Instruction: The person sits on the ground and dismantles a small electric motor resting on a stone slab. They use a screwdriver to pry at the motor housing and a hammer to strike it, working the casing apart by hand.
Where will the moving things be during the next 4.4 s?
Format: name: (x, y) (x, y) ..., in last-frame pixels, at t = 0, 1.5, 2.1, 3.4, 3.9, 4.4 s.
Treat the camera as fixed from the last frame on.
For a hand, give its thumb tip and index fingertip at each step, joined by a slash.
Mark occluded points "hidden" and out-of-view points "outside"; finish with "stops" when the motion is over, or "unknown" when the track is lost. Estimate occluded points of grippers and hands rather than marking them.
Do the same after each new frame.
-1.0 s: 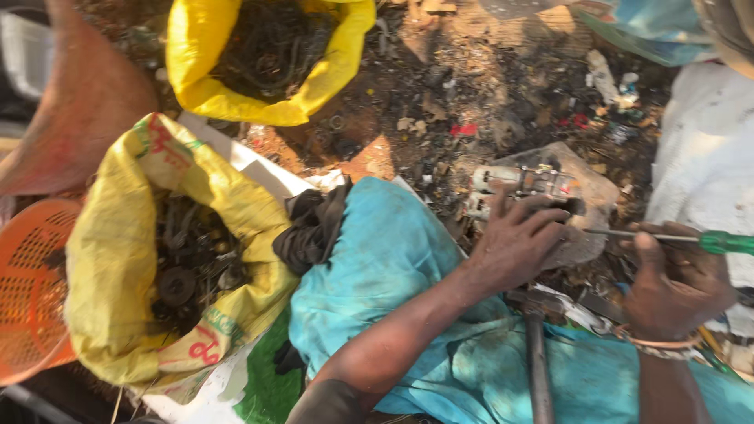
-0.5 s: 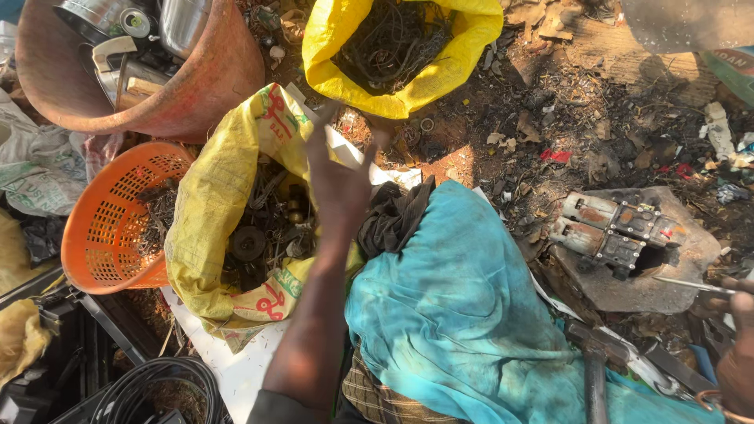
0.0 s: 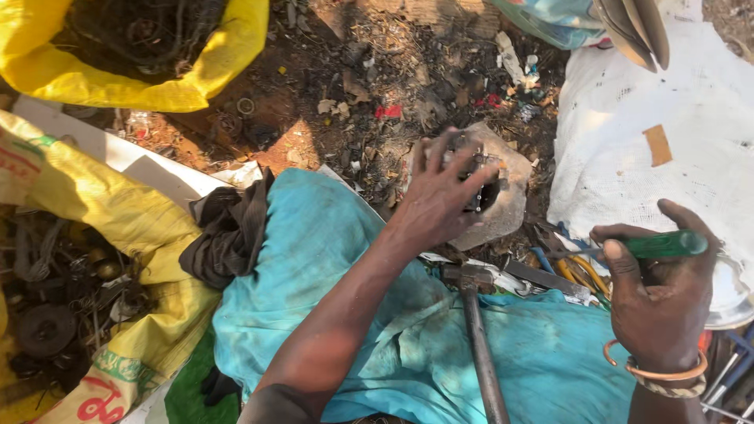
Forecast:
small metal electric motor: (471, 179) (476, 188) (468, 191) (477, 193) stops
green-handled screwdriver: (624, 247) (587, 238) (595, 261) (585, 299) (582, 297) (575, 282)
left hand: (474, 221)/(492, 170) (477, 203)/(493, 167) (455, 167)/(462, 147) (468, 175)/(467, 166) stops
right hand: (609, 250)/(657, 225) (610, 241)/(649, 254) (617, 267)/(613, 274) (591, 297)/(587, 307) (594, 287)/(598, 293) (582, 291)/(591, 296)

